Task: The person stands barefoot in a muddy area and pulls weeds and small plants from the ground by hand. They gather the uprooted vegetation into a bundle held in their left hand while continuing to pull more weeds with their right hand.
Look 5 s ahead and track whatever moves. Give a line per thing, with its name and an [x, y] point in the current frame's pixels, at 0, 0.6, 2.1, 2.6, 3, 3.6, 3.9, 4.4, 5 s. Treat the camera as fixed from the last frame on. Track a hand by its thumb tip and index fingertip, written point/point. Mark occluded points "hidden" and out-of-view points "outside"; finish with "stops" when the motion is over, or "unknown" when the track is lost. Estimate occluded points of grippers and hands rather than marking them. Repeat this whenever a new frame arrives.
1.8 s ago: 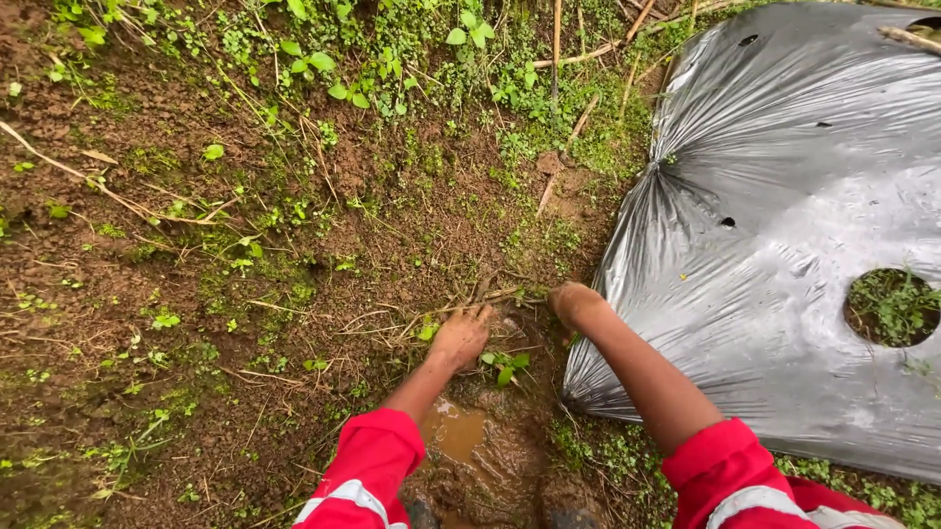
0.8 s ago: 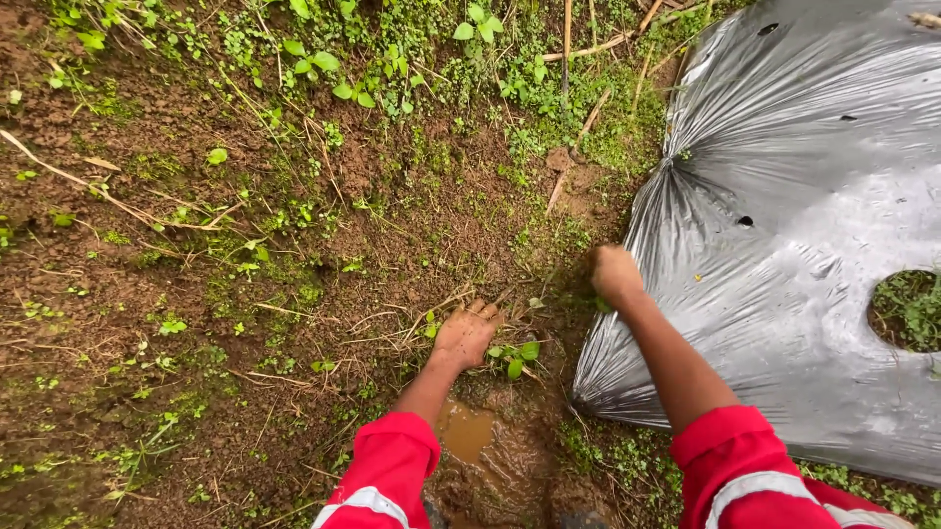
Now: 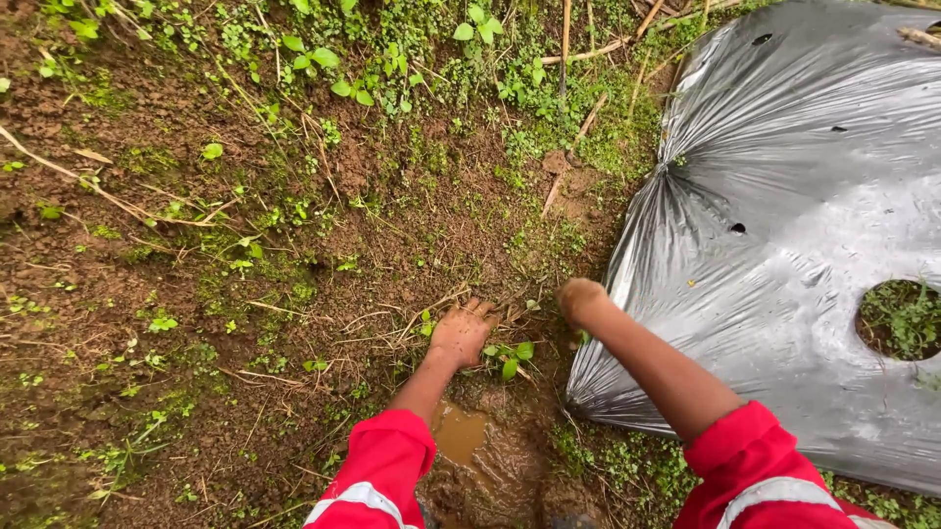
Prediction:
bundle of leafy weeds and dry stems: [475, 332] [475, 334] [472, 294] [472, 291] [472, 290] [470, 289] [469, 285] [474, 291] [479, 297]
left hand: [468, 356]/[494, 323] [469, 353]/[494, 324] [474, 313]/[486, 281] [475, 306]/[486, 278] [473, 305]/[486, 275] [473, 304]/[485, 273] [471, 301]/[485, 270] [474, 307]/[487, 278] [482, 305]/[491, 279]
right hand: [570, 314]/[572, 311] [550, 292]/[550, 282] [518, 240]/[523, 224] [516, 217]/[533, 195] [505, 253]/[506, 256] [481, 237]/[475, 228] [492, 202]/[498, 190] [476, 213]/[473, 215] [506, 185]/[503, 178]

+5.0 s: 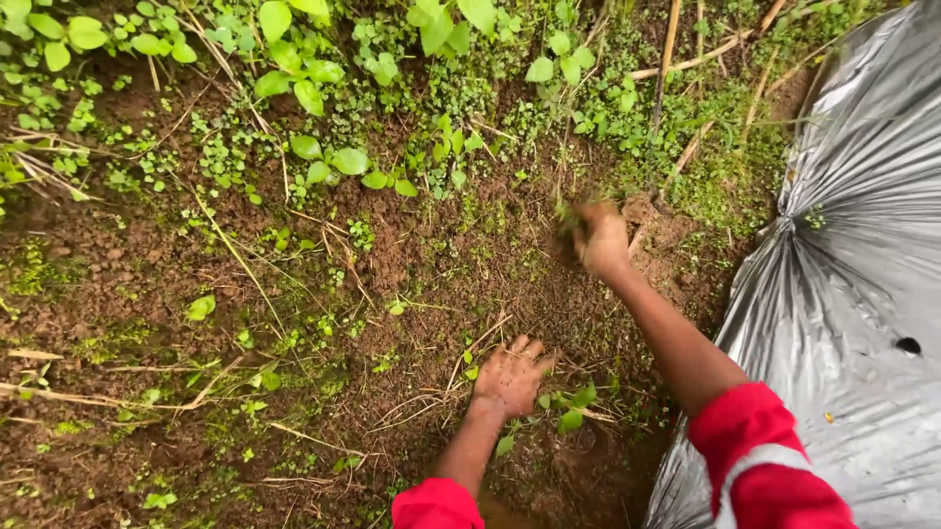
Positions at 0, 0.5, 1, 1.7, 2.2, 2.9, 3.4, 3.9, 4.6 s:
bundle of leafy weeds and dry stems: [531, 386] [528, 387] [528, 383] [518, 391] [525, 411] [451, 433] [468, 424] [471, 431] [406, 322]
left hand: [535, 398]/[548, 365] [530, 397]/[549, 365] [540, 396]/[547, 365] [533, 396]/[533, 385] [507, 425]/[536, 383] [469, 438]/[462, 391] [463, 439]/[474, 397] [466, 438]/[481, 389] [409, 326]/[422, 298]
right hand: [571, 240]/[568, 228] [605, 181]/[626, 163] [546, 307]/[544, 296] [513, 326]/[505, 322] [550, 397]/[557, 353] [613, 375]/[615, 371] [513, 348]/[514, 336] [457, 375]/[473, 378] [342, 191]/[411, 111]

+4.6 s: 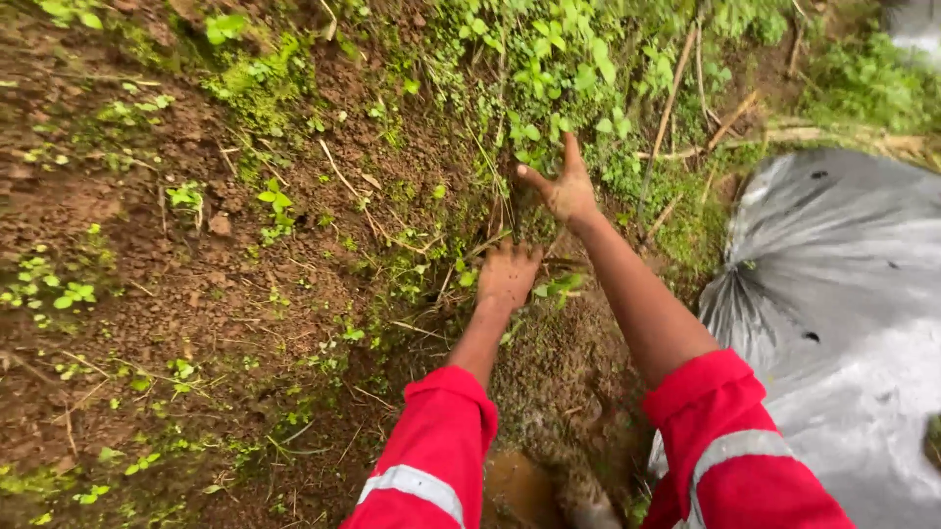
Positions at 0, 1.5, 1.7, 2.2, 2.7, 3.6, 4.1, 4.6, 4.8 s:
bundle of leafy weeds and dry stems: [518, 270] [542, 219] [547, 211] [517, 185] [525, 198] [521, 217] stops
left hand: [520, 273]/[534, 253] [541, 219]/[561, 193] [541, 209]/[563, 182] [532, 171]/[537, 156] [541, 186]/[547, 178] [529, 206]/[538, 196] [541, 207]/[534, 202] [538, 214]/[542, 199] [540, 210]/[545, 196]
right hand: [515, 165]/[562, 128] [581, 190]/[576, 195] [571, 105]/[591, 125] [557, 112]/[574, 129] [555, 187]/[547, 186] [515, 137]/[528, 128] [530, 110]/[532, 106] [578, 105]/[580, 118] [558, 124]/[567, 148]

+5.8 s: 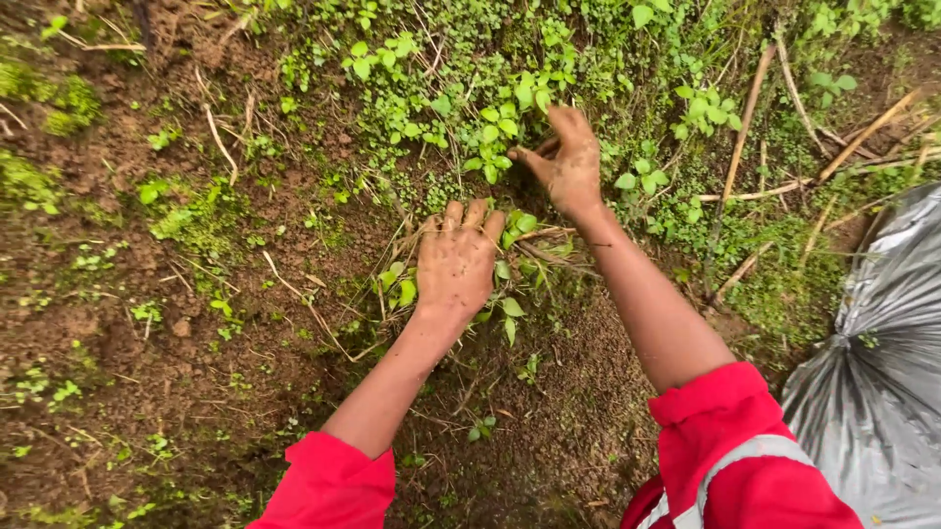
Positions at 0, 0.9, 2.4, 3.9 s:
bundle of leafy weeds and dry stems: [470, 267] [480, 271] [462, 277] [442, 288]
left hand: [465, 253]/[498, 219] [486, 267]/[509, 240] [463, 275]/[493, 241] [431, 282]/[472, 238]
right hand: [515, 146]/[537, 95] [522, 157]/[508, 155] [470, 154]/[456, 148] [460, 120]/[449, 121]

